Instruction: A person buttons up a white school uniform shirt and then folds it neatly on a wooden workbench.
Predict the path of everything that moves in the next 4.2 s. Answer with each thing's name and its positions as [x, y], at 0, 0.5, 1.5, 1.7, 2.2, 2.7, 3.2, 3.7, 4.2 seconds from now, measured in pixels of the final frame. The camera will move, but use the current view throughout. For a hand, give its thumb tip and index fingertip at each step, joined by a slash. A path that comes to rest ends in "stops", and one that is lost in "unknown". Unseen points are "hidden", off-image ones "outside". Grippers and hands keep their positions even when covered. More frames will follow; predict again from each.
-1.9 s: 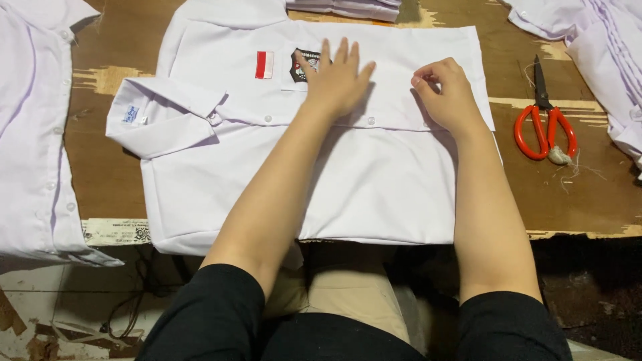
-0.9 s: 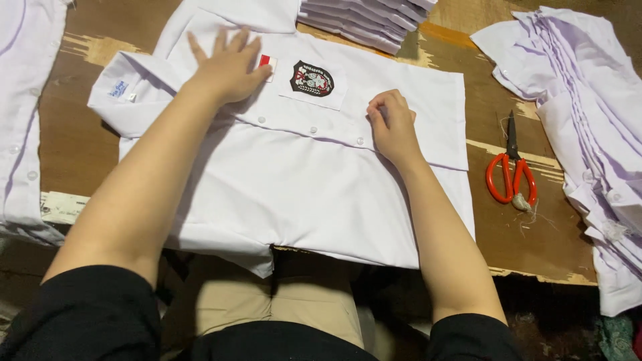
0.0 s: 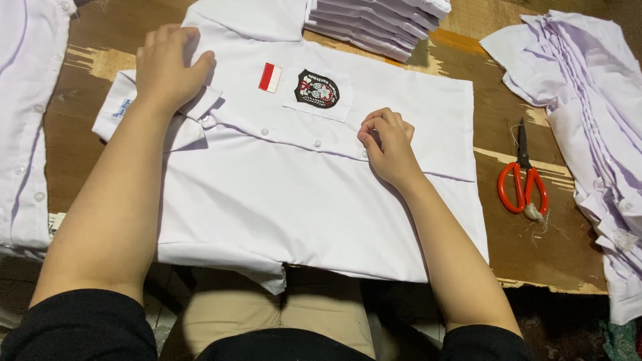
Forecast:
left hand: [207, 55]/[197, 36] [187, 30]/[189, 19] [125, 11]/[134, 14] [279, 102]/[277, 78] [295, 124]/[290, 98] [246, 68]/[238, 53] [232, 68]/[208, 49] [203, 65]/[180, 35] [199, 67]/[176, 36]
right hand: [366, 136]/[361, 141] [389, 119]/[385, 122] [476, 103]/[476, 104] [422, 109]/[428, 94] [402, 120]/[412, 105] [392, 125]/[407, 103] [426, 122]/[455, 113] [424, 121]/[438, 108] [440, 116]/[469, 104]

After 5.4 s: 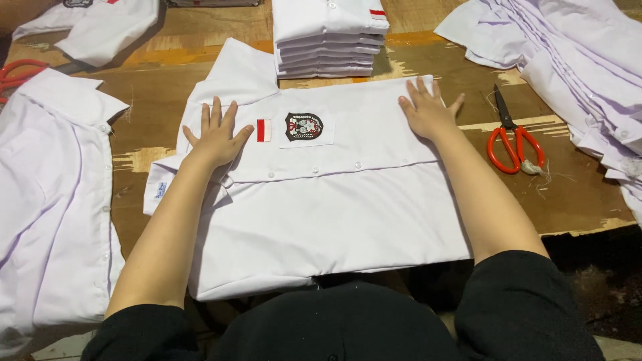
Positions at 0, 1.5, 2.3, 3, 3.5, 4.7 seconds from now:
white school uniform shirt with badge: [313, 178] [311, 165] [311, 165] [307, 169] [308, 178] [314, 173]
left hand: [251, 123]/[233, 106] [295, 237]/[287, 192] [230, 253]/[191, 223] [171, 264]/[172, 269] [203, 304]/[169, 294] [231, 310]/[230, 328]
right hand: [400, 97]/[407, 84] [326, 211]/[326, 175] [459, 180]/[476, 166] [468, 225]/[481, 201] [425, 237]/[426, 224] [470, 217]/[494, 226]

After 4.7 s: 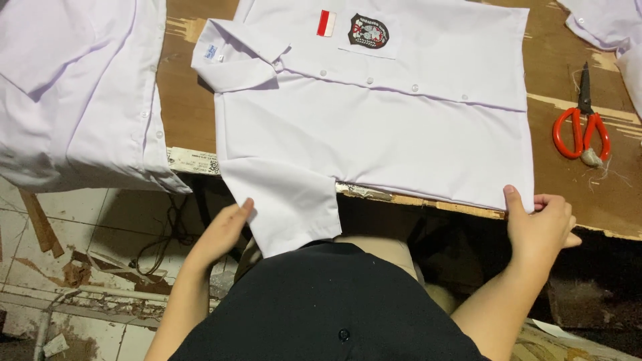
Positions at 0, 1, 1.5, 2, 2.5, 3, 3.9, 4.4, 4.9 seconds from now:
white school uniform shirt with badge: [366, 98] [358, 87] [354, 82] [348, 90] [352, 93] [347, 94] [352, 91] stops

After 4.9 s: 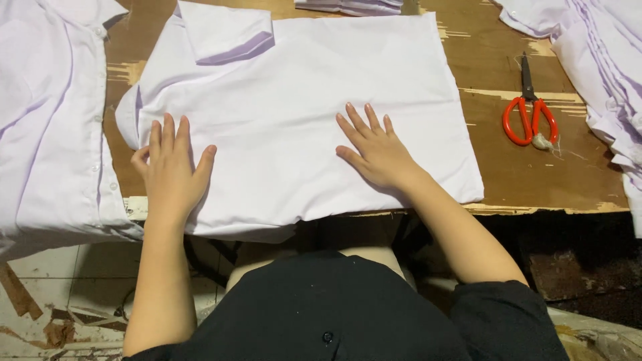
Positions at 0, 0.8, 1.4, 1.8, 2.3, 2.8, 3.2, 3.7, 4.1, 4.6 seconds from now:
left hand: [213, 147]/[185, 122] [122, 121]/[112, 116] [136, 130]/[121, 116] [131, 130]/[121, 114] [143, 120]/[114, 113] [150, 133]/[122, 108] [172, 89]/[148, 58] [199, 42]/[189, 32] outside outside
right hand: [338, 149]/[342, 118] [309, 155]/[313, 101] [183, 138]/[173, 110] [304, 68]/[305, 46] [414, 69]/[442, 40] [380, 64]/[384, 44] [415, 39]/[435, 18] [403, 35]/[409, 22] [433, 37]/[439, 31] [447, 26]/[450, 27]

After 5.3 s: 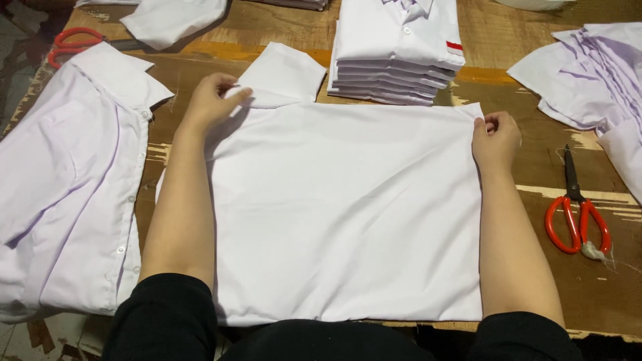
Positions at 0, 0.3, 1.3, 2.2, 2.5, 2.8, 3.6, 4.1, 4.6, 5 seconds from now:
left hand: [246, 90]/[234, 82] [244, 96]/[243, 97] [226, 76]/[222, 85] [302, 112]/[286, 92] [363, 171]/[350, 138] [359, 162]/[354, 135] [274, 141]/[245, 118] [259, 138]/[233, 116] [343, 189]/[333, 161] [317, 197]/[302, 169]
right hand: [478, 123]/[483, 123] [479, 121]/[481, 125] [430, 121]/[438, 102] [449, 120]/[469, 104] [361, 154]/[374, 117] [363, 154]/[370, 129] [427, 145]/[450, 128] [441, 141]/[458, 125] [340, 172]/[353, 153] [371, 188]/[383, 165]

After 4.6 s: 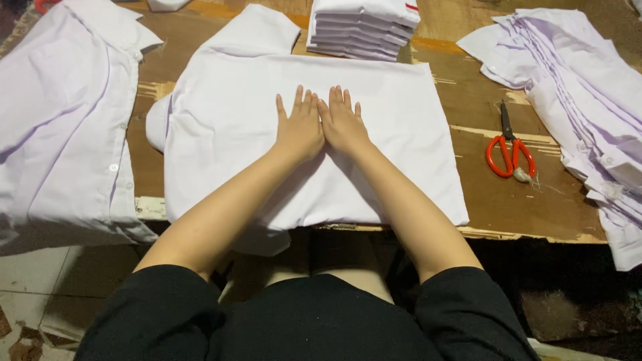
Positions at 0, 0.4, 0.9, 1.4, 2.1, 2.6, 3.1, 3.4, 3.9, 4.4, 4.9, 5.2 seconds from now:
left hand: [324, 117]/[315, 97] [302, 123]/[287, 103] [274, 113]/[259, 92] [317, 149]/[304, 126] [257, 171]/[242, 149] [234, 168]/[221, 146] [321, 184]/[317, 161] [303, 182]/[301, 160] [242, 168]/[236, 147] [222, 168]/[210, 147] [321, 177]/[312, 147] [321, 134]/[323, 113]
right hand: [322, 101]/[332, 92] [348, 120]/[358, 105] [412, 122]/[422, 107] [353, 150]/[370, 122] [415, 181]/[426, 163] [426, 180]/[440, 164] [320, 179]/[325, 158] [336, 186]/[341, 163] [408, 177]/[415, 160] [435, 178]/[452, 165] [360, 159]/[381, 135] [319, 129]/[320, 108]

